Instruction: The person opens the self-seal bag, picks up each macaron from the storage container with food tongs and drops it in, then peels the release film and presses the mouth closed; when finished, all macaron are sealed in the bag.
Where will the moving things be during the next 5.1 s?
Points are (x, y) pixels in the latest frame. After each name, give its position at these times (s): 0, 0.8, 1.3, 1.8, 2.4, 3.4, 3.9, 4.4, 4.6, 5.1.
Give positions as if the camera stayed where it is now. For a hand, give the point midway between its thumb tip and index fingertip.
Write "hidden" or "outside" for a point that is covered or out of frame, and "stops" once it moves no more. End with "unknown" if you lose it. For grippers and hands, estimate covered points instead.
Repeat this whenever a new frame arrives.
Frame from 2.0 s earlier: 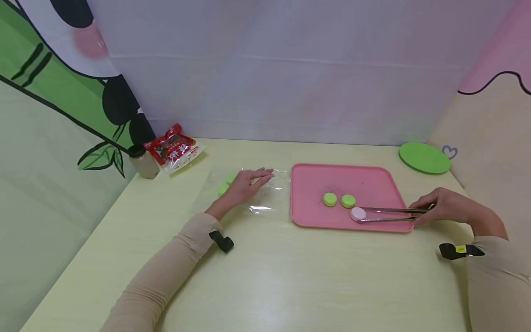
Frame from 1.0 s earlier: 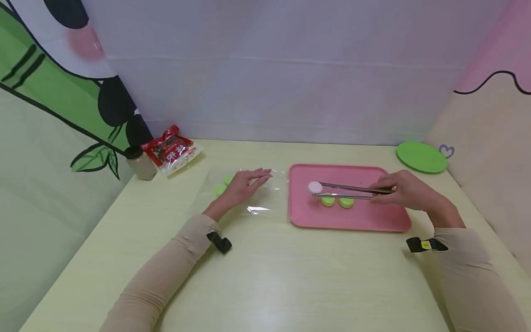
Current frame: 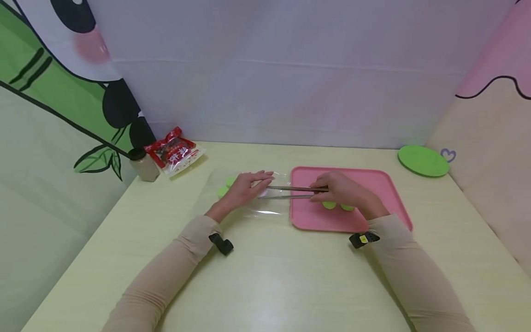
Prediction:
metal food tongs: (299, 193) (273, 196) (267, 197) (264, 198) (277, 201) (369, 193) (388, 205) (385, 201) (371, 195) (329, 190)
pink macaron: (264, 193) hidden hidden (218, 201) hidden hidden hidden hidden hidden hidden
green macaron: (348, 207) (348, 207) (348, 207) (348, 207) (348, 207) (348, 207) (348, 203) (346, 200) (330, 192) (290, 186)
right hand: (301, 198) (272, 204) (270, 208) (263, 206) (282, 204) (374, 199) (396, 208) (391, 204) (376, 200) (331, 196)

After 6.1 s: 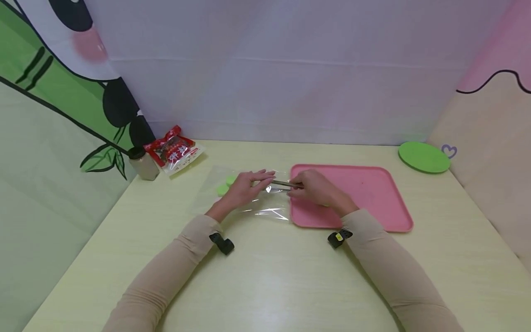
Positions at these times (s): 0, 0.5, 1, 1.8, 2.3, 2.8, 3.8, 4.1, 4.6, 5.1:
metal food tongs: (281, 186) (278, 188) (279, 187) (304, 187) (350, 192) (364, 197) (357, 190) (335, 189) (306, 191) (288, 191)
green macaron: (325, 200) (325, 200) (325, 200) (325, 200) (325, 200) (325, 199) (317, 188) (298, 187) (270, 190) (253, 189)
right hand: (281, 194) (277, 194) (278, 190) (307, 192) (355, 196) (371, 201) (360, 195) (341, 194) (313, 195) (292, 196)

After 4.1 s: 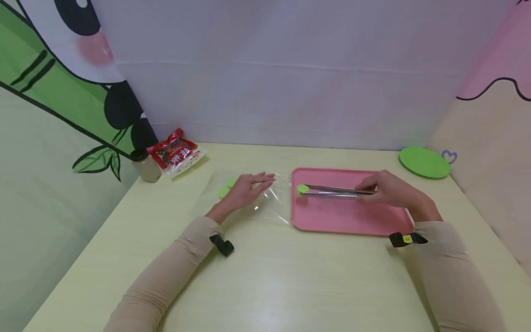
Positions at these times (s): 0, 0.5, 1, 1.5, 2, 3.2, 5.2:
metal food tongs: (340, 192) (310, 195) (292, 194) (280, 196) (279, 195) (313, 192) (427, 195)
green macaron: (303, 190) (274, 193) (256, 191) hidden hidden hidden hidden
right hand: (346, 198) (317, 198) (296, 199) (283, 201) (277, 198) (311, 203) (424, 214)

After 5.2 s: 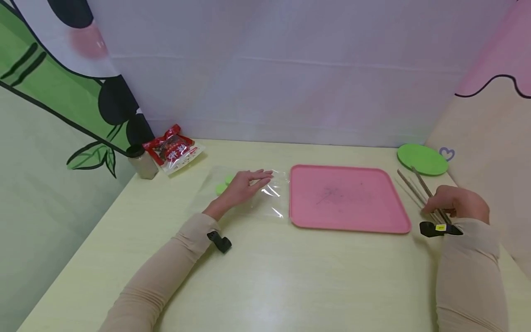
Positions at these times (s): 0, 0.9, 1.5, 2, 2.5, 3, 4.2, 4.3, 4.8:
metal food tongs: (420, 196) (420, 217) stops
clear self-seal bag: (245, 196) (245, 195) (245, 195) (245, 195) (244, 196) (244, 194) (244, 196) (238, 197) (236, 220)
pink macaron: hidden hidden hidden hidden hidden hidden (213, 212) (215, 220) (241, 242)
green macaron: hidden hidden hidden hidden hidden hidden (232, 191) (227, 195) (231, 215)
green macaron: hidden hidden hidden hidden hidden hidden (228, 202) (227, 207) (241, 224)
right hand: (419, 212) (409, 208) (336, 178) (282, 203) (266, 214) (266, 215) (265, 219) (269, 213) (273, 194)

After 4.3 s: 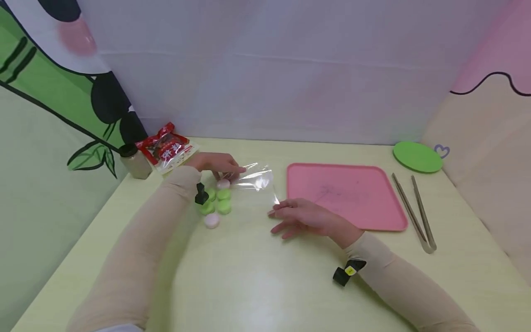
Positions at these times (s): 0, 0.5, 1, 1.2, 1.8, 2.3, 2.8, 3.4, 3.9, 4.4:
clear self-seal bag: (235, 196) (233, 219) (234, 215) (236, 213) stops
pink macaron: (212, 220) (238, 242) (246, 239) (248, 233) (255, 228) stops
green macaron: (224, 195) (228, 215) (229, 217) (230, 213) (235, 209) stops
green macaron: (224, 207) (238, 223) (242, 221) (244, 218) (249, 213) stops
left hand: (232, 176) (215, 189) (203, 192) (204, 189) (212, 175) (215, 173) (215, 172) (217, 179) stops
right hand: (266, 212) (270, 194) (268, 177) (270, 179) (270, 182) (248, 154) (205, 160) (207, 159) stops

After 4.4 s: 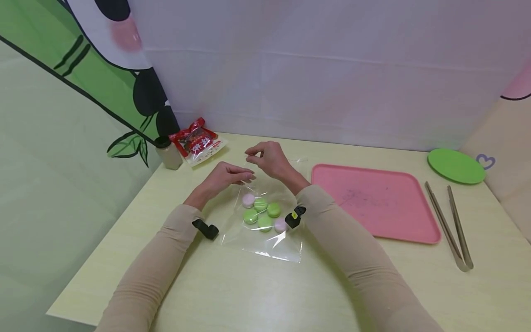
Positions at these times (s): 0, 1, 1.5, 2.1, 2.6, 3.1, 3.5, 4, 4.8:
thin release film strip: hidden (251, 159) (284, 146) (387, 149) (373, 183) (374, 180) stops
left hand: (244, 174) (245, 171) (242, 172) (241, 172) (240, 171) (242, 169) (241, 169) (243, 167) (243, 157)
right hand: (239, 157) (243, 153) (290, 125) (391, 144) (362, 204) (365, 193) (341, 158) (301, 164) (301, 164)

